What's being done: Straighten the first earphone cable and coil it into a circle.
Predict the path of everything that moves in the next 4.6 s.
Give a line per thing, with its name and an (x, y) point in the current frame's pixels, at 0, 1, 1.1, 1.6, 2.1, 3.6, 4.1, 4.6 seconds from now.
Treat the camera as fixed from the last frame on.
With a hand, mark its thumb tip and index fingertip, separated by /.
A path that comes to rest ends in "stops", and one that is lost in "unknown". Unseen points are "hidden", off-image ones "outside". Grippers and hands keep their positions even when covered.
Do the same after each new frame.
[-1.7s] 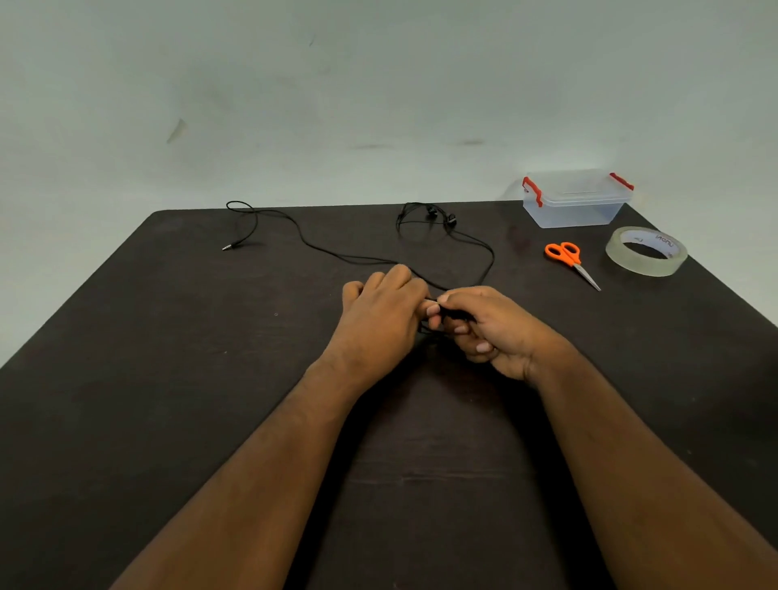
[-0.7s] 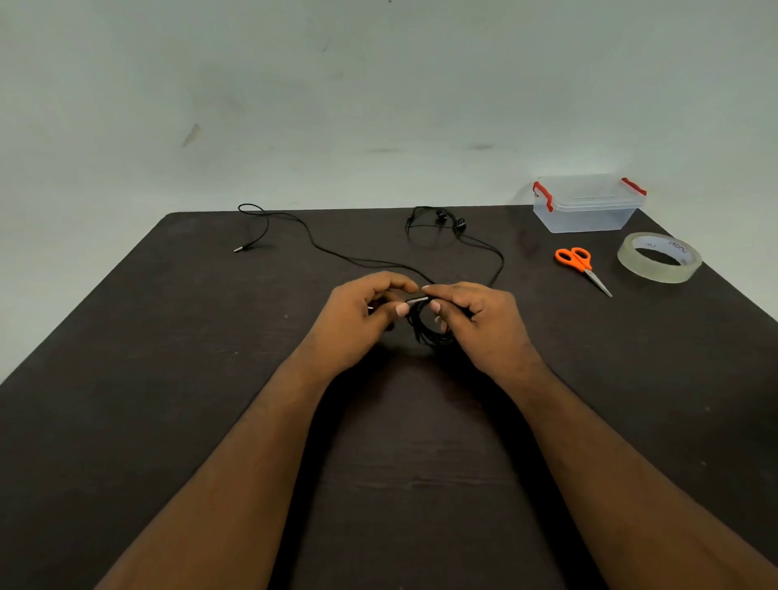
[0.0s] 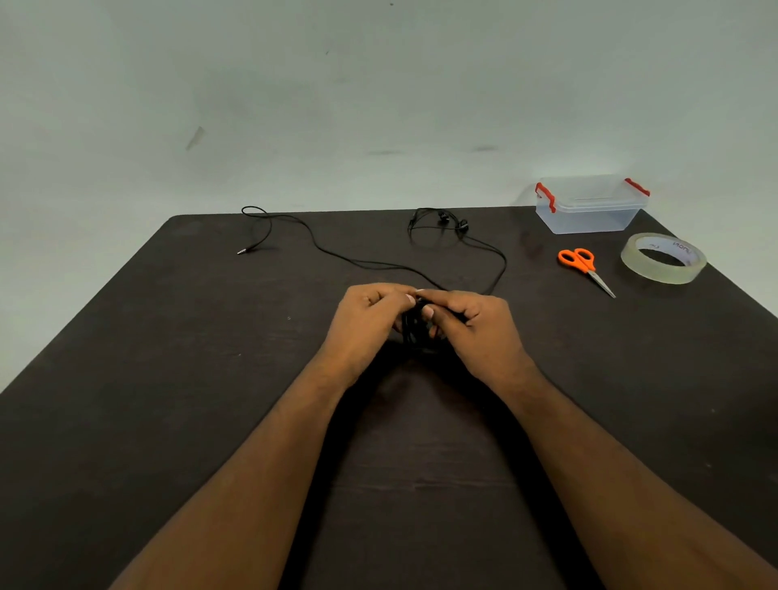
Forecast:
black wired earphones: (419, 324) (447, 297) (448, 298) (444, 294) (443, 294) (467, 334) (564, 362) (570, 359)
left hand: (406, 300)/(429, 295) (440, 304)/(446, 289) (439, 305)/(442, 296) (432, 295)/(431, 267) (425, 291)/(434, 282) (462, 347)/(457, 335) (545, 372)/(543, 361) (548, 353)/(549, 340)
right hand: (427, 306)/(418, 286) (459, 301)/(451, 260) (463, 301)/(447, 267) (461, 309)/(440, 286) (451, 297)/(437, 272) (492, 325)/(471, 318) (602, 358)/(554, 344) (593, 341)/(558, 308)

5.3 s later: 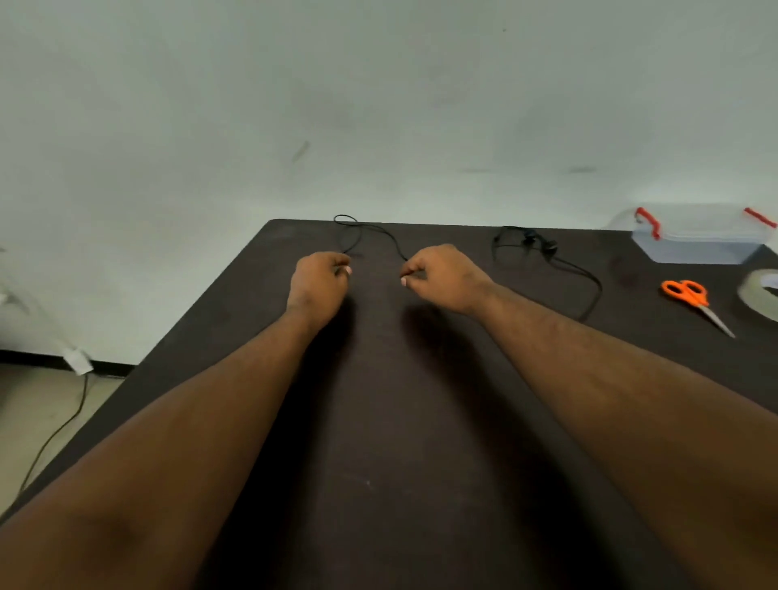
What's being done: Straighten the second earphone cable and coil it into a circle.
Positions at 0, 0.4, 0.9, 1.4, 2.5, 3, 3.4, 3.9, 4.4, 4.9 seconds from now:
black wired earphones: (498, 282) (458, 277) (410, 288) (487, 299) (451, 315) (426, 292) (447, 306) (437, 298) (413, 289) (443, 310)
left hand: (345, 269)/(347, 262) (349, 250)/(347, 246) (380, 287)/(392, 296) (378, 301)/(395, 307) (443, 311)/(442, 304) (332, 275)/(336, 286) (427, 286)/(423, 252) (397, 292)/(402, 292) (328, 282)/(332, 276) (438, 315)/(444, 306)
right hand: (408, 277)/(402, 277) (371, 263)/(369, 255) (419, 297)/(427, 300) (554, 297)/(562, 304) (438, 311)/(440, 313) (480, 291)/(480, 297) (456, 300)/(455, 302) (463, 298)/(462, 298) (486, 292)/(482, 292) (447, 309)/(444, 308)

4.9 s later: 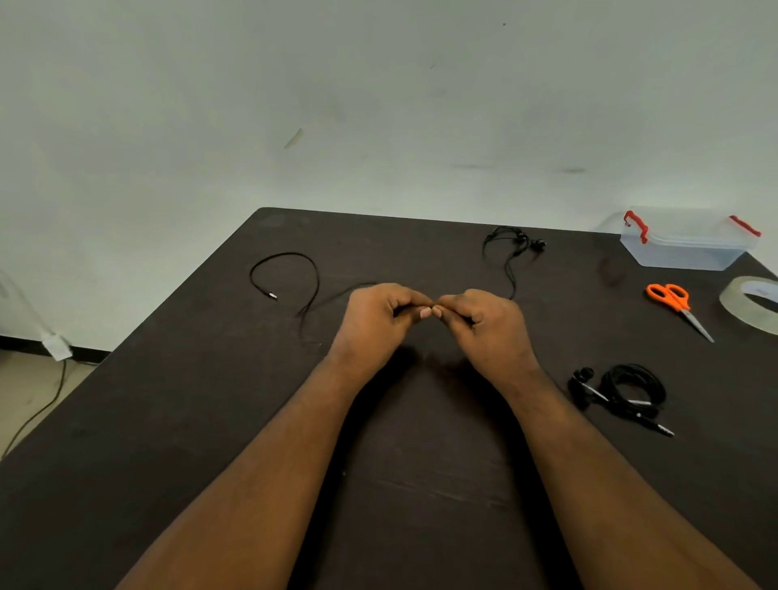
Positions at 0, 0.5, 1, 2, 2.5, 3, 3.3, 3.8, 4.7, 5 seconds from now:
black wired earphones: (432, 305) (400, 276) (422, 297) (380, 290) (405, 286) (384, 278) (387, 277) (393, 271) (378, 270) (379, 272)
left hand: (426, 310)/(432, 301) (307, 273)/(318, 275) (431, 309)/(441, 287) (425, 300)/(442, 268) (390, 283)/(391, 285) (344, 267)/(352, 265) (431, 305)/(450, 273) (370, 269)/(373, 269) (315, 256)/(312, 253) (359, 275)/(361, 276)
right hand: (435, 305)/(432, 303) (486, 283)/(484, 292) (449, 300)/(445, 304) (443, 299)/(444, 304) (451, 298)/(453, 295) (460, 293)/(459, 304) (438, 300)/(436, 302) (463, 293)/(465, 287) (488, 298)/(493, 297) (465, 309)/(482, 276)

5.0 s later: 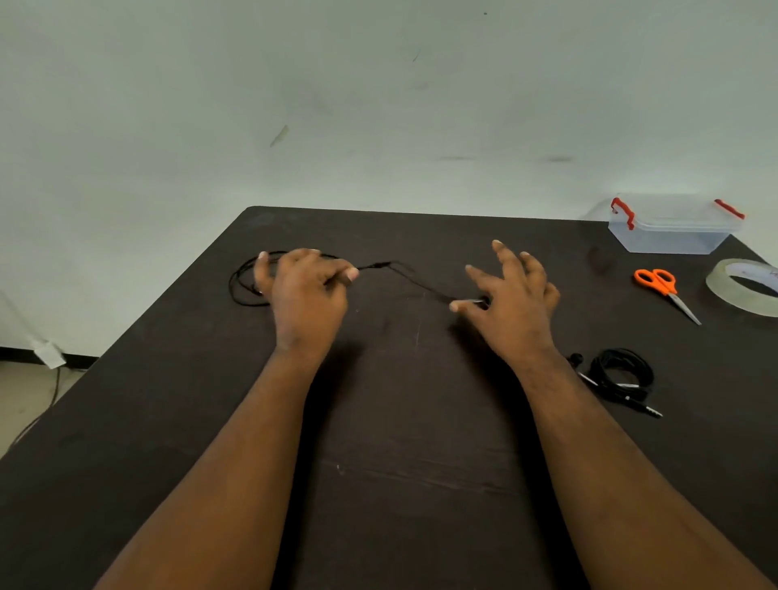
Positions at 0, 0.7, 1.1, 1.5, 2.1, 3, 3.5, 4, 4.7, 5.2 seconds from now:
black wired earphones: (367, 266) (400, 293) (392, 280) (386, 281) (410, 292) (379, 268) (421, 299) (454, 273) (416, 289) (423, 287)
left hand: (347, 270)/(349, 271) (393, 283)/(394, 289) (357, 275)/(354, 278) (374, 279)/(373, 283) (402, 296)/(406, 292) (353, 265)/(359, 269) (414, 303)/(419, 300) (295, 257)/(302, 262) (407, 288)/(411, 287) (394, 284)/(399, 285)
right hand: (454, 300)/(470, 267) (463, 284)/(463, 284) (498, 275)/(496, 272) (459, 287)/(477, 247) (436, 288)/(431, 288) (428, 282)/(469, 229) (420, 304)/(419, 299) (499, 254)/(497, 255) (404, 304)/(413, 265) (420, 286)/(424, 299)

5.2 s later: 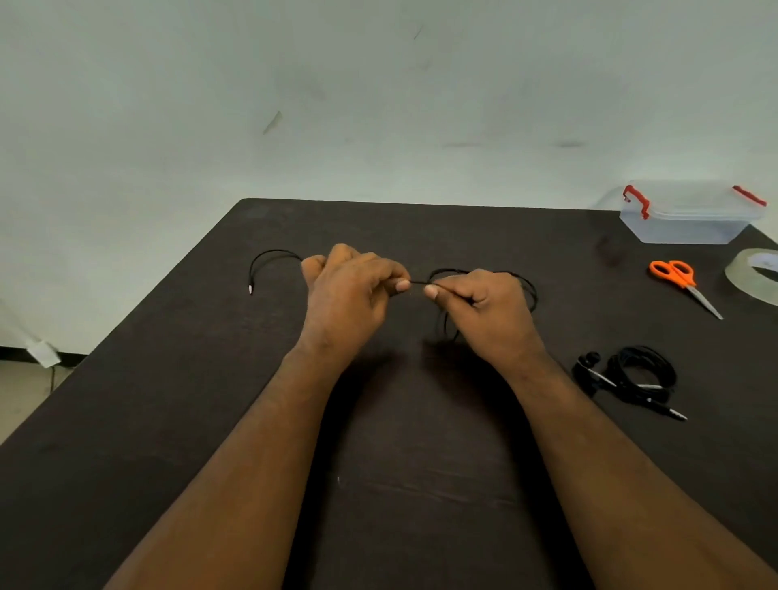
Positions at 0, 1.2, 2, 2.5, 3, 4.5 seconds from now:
black wired earphones: (428, 282) (450, 283) (464, 293) (469, 300) (424, 290) (431, 291)
left hand: (397, 279)/(402, 280) (406, 286)/(408, 286) (344, 258)/(350, 268) (410, 308)/(412, 311) (348, 236)/(350, 214) (405, 279)/(426, 250)
right hand: (426, 281)/(430, 295) (418, 294)/(416, 252) (488, 251)/(487, 239) (528, 247)/(520, 242) (429, 290)/(427, 291) (426, 274)/(425, 304)

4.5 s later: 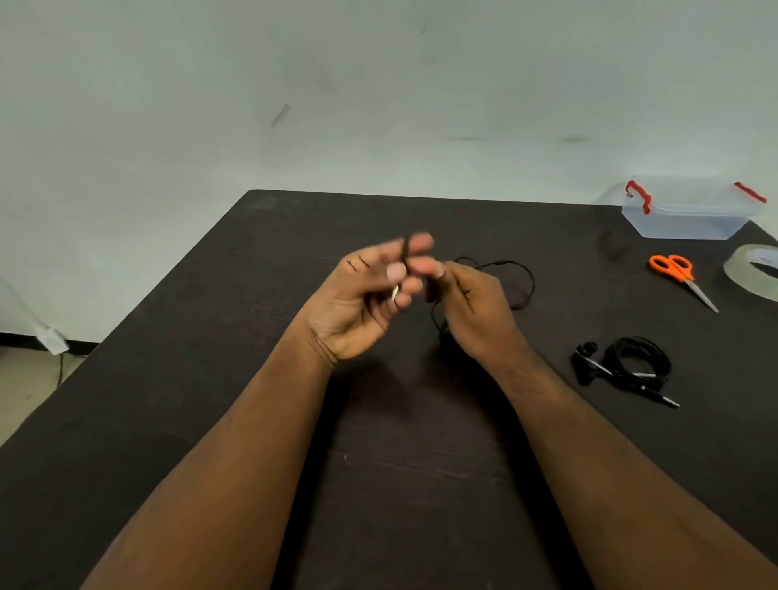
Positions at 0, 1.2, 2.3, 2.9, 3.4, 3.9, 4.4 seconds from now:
black wired earphones: (435, 280) (437, 294) (432, 280) (438, 271) (415, 266) (430, 312) (379, 271)
left hand: (411, 267)/(431, 240) (438, 315)/(453, 308) (386, 297)/(406, 271) (433, 299)/(452, 272) (397, 274)/(412, 250) (412, 335)/(442, 335) (349, 231)/(351, 210)
right hand: (431, 264)/(429, 294) (443, 256)/(447, 275) (460, 256)/(451, 252) (472, 265)/(461, 251) (420, 271)/(429, 292) (457, 247)/(464, 284) (400, 282)/(408, 313)

